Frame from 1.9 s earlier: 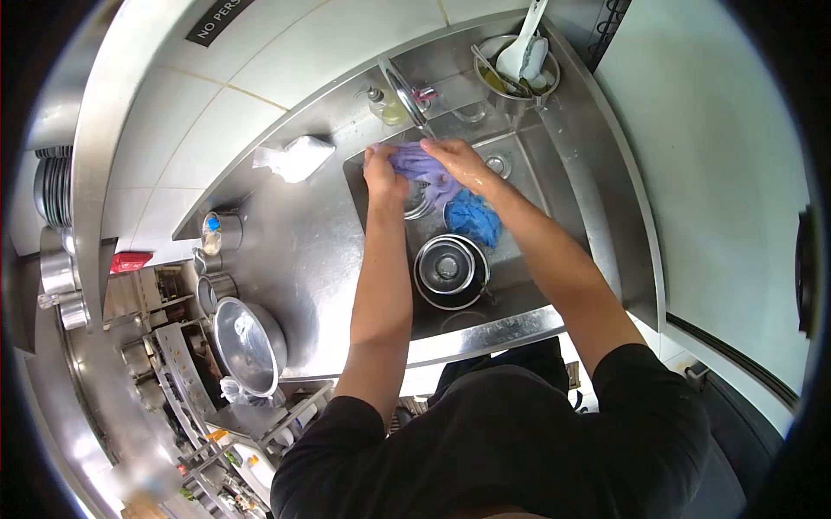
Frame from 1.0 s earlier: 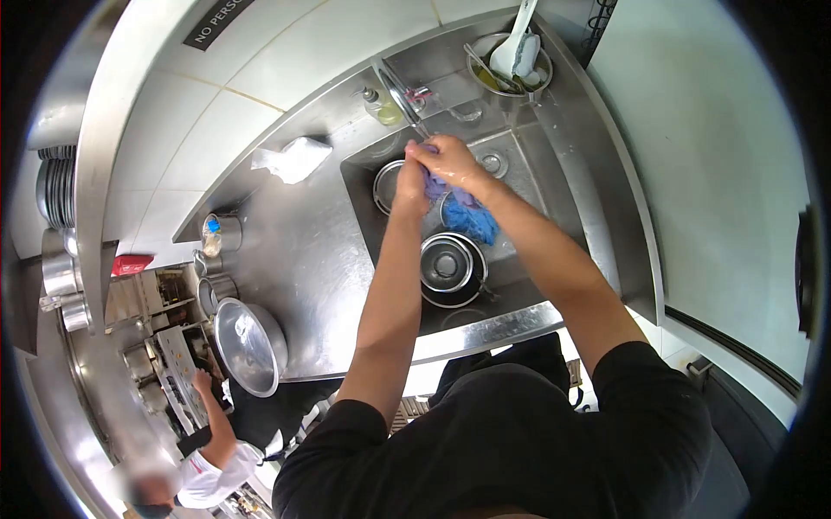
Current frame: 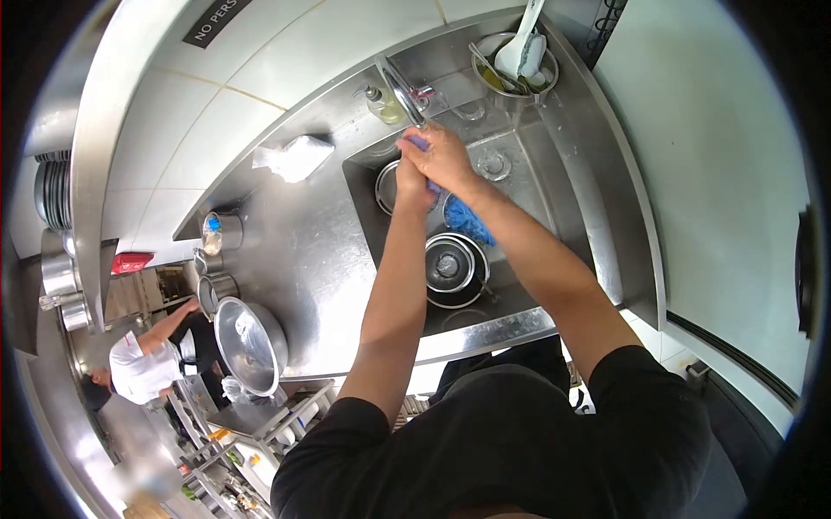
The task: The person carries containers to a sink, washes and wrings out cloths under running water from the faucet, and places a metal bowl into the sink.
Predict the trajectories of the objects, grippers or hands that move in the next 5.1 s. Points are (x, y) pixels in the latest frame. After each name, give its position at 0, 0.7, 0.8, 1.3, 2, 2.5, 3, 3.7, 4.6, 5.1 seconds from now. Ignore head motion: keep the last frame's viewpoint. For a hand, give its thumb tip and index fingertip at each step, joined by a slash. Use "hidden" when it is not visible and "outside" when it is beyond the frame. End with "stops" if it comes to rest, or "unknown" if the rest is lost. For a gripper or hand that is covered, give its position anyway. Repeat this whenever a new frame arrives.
purple cloth: (419, 145) (439, 171) (435, 169) (448, 143) (443, 168) (415, 145) (430, 183) (469, 195) (595, 279) (609, 270)
blue cloth: (466, 221) (466, 221) (466, 221) (466, 221) (466, 221) (466, 221) (466, 221) (466, 221) (466, 221) (482, 213)
left hand: (419, 141)/(435, 137) (441, 183)/(418, 163) (456, 177)/(427, 148) (441, 145)/(444, 137) (442, 181)/(430, 146) (437, 139)/(448, 125) (457, 166)/(455, 165) (465, 195)/(461, 193) (519, 263)/(522, 229) (479, 225)/(480, 214)
right hand: (406, 143)/(414, 134) (427, 139)/(440, 142) (419, 154)/(428, 152) (470, 154)/(474, 134) (443, 168)/(432, 154) (418, 128)/(433, 117) (454, 157)/(419, 146) (468, 204)/(474, 197) (593, 300)/(605, 289) (611, 293)/(625, 269)

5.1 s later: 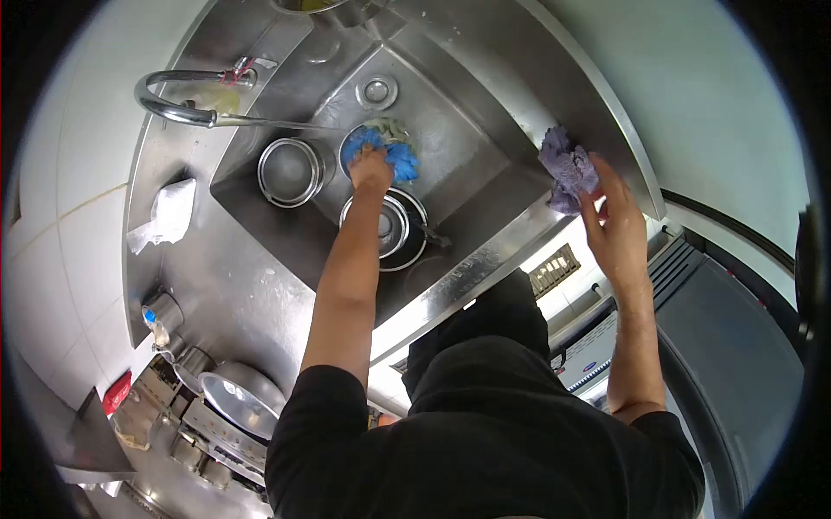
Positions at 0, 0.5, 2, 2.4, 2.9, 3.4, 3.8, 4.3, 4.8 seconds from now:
blue cloth: (382, 153) (312, 154) (311, 150) (279, 129) (277, 121) (320, 144) (283, 134) (326, 152) (289, 136)
left hand: (387, 167)/(382, 154) (271, 167)/(265, 161) (291, 122)/(299, 110) (297, 127)/(296, 118) (268, 131)/(261, 120) (272, 115)/(296, 113) (238, 143)/(245, 133) (274, 126)/(287, 115) (252, 127)/(269, 110)
right hand: (581, 198)/(590, 158) (339, 120)/(329, 141) (276, 107)/(294, 108) (254, 121)/(273, 116) (275, 112)/(277, 103) (260, 80)/(280, 87) (287, 84)/(291, 81) (255, 95)/(288, 92) (245, 134)/(264, 117)

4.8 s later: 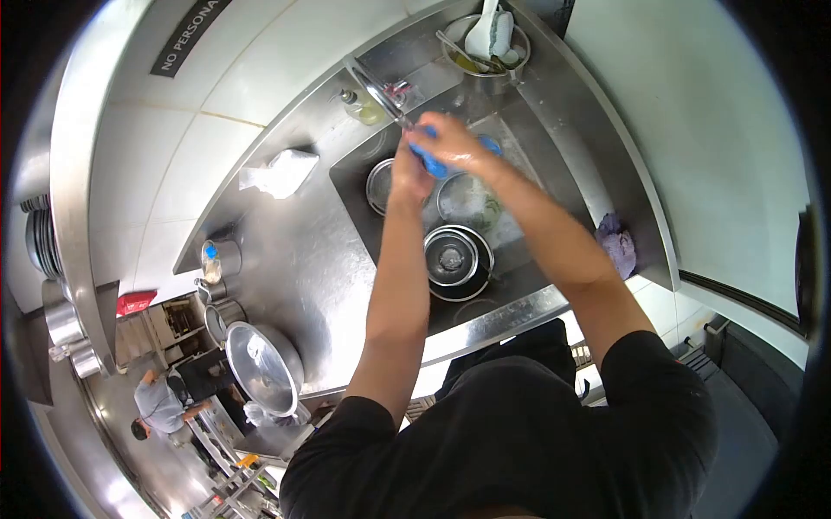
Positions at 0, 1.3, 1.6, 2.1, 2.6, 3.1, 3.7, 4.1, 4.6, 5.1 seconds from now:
blue cloth: (432, 156) (435, 178) (428, 154) (435, 188) (451, 185) (424, 157) (438, 185) (443, 184) (419, 162) (433, 169)
left hand: (403, 137)/(418, 130) (398, 141)/(409, 133) (397, 142)/(410, 138) (393, 138)/(402, 140) (405, 127)/(427, 129) (385, 129)/(401, 128) (391, 142)/(393, 134) (410, 138)/(420, 135) (397, 143)/(410, 137) (409, 146)/(427, 150)
right hand: (411, 138)/(423, 134) (430, 145)/(431, 159) (418, 127)/(423, 122) (431, 145)/(432, 159) (400, 123)/(409, 125) (410, 121)/(416, 120) (409, 146)/(410, 151) (408, 138)/(418, 144) (398, 140)/(408, 131) (413, 108)/(411, 127)

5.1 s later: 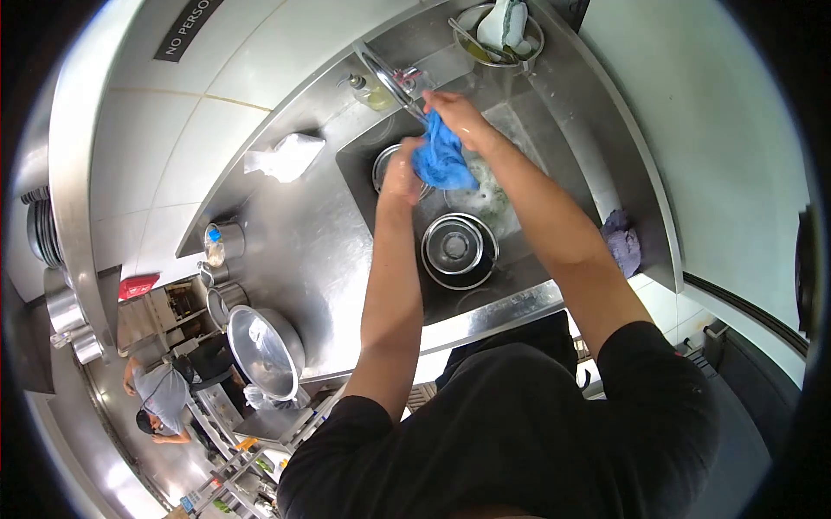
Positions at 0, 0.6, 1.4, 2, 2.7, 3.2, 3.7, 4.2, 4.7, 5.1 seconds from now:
blue cloth: (441, 157) (425, 150) (426, 146) (446, 159) (449, 158) (449, 178) (436, 146) (441, 152) (419, 139) (442, 161)
left hand: (418, 133)/(436, 138) (398, 119)/(395, 115) (382, 134)/(391, 128) (420, 124)/(431, 123) (407, 115)/(423, 109) (415, 126)/(429, 118) (402, 130)/(415, 124) (426, 123)/(430, 121) (404, 125)/(419, 119) (423, 128)/(433, 125)
right hand: (423, 96)/(420, 114) (429, 123)/(427, 133) (434, 121)/(449, 126) (422, 108)/(441, 120) (417, 112)/(418, 113) (417, 129)/(424, 129) (434, 116)/(430, 127) (429, 108)/(430, 127) (402, 125)/(405, 114) (417, 101)/(428, 107)

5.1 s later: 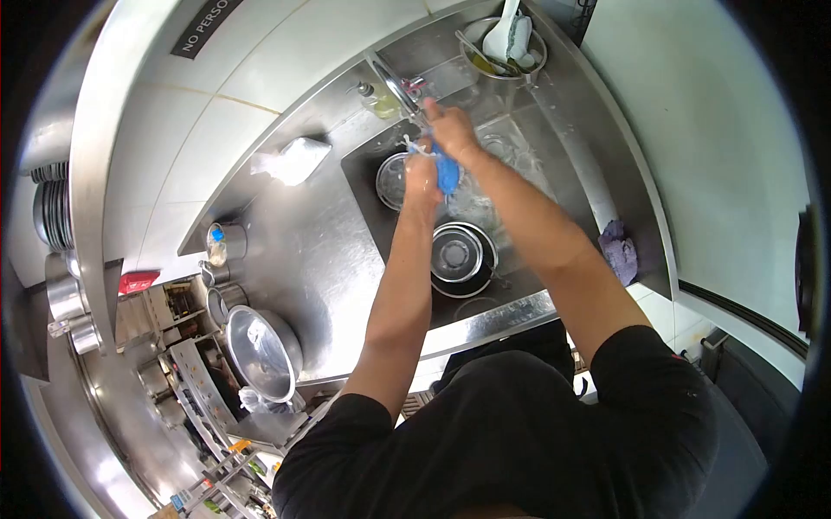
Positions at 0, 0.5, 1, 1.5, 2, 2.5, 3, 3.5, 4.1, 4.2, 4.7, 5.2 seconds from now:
blue cloth: (445, 170) (441, 183) (430, 152) (455, 136) (469, 125) (448, 146) (443, 139) (451, 158) (440, 166) (440, 153) (457, 193) (437, 160)
left hand: (428, 136)/(438, 134) (415, 136)/(427, 133) (421, 129)/(426, 135) (413, 142)/(417, 138) (453, 127)/(448, 123) (414, 124)/(431, 120) (402, 151)/(406, 158) (415, 113)/(433, 115) (401, 119)/(426, 118) (397, 119)/(418, 116) (417, 128)/(430, 127) (403, 142)/(413, 143)
right hand: (423, 111)/(433, 117) (414, 125)/(424, 126) (432, 140)/(439, 140) (457, 75)/(451, 82) (467, 70)/(465, 77) (425, 112)/(432, 110) (449, 87)/(455, 85) (419, 115)/(430, 112) (421, 130)/(423, 125) (433, 124)/(430, 128) (416, 133)/(426, 134) (438, 127)/(439, 153)

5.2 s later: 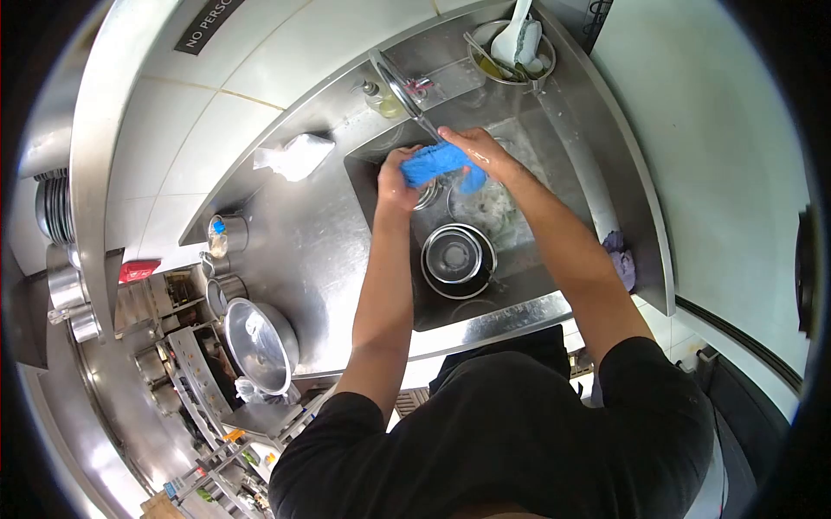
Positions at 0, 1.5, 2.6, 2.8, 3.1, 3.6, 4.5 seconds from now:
blue cloth: (439, 163) (443, 176) (442, 138) (443, 157) (450, 161) (443, 134) (447, 144)
left hand: (405, 144)/(416, 146) (430, 140)/(443, 139) (403, 146)/(414, 139) (409, 141)/(431, 137) (430, 139)/(448, 144) (427, 128)/(424, 123) (464, 151)/(451, 131)
right hand: (441, 130)/(441, 156) (426, 124)/(438, 133) (468, 84)/(443, 108) (426, 123)/(433, 123) (422, 127)/(434, 129) (403, 145)/(407, 137) (430, 143)/(438, 134)

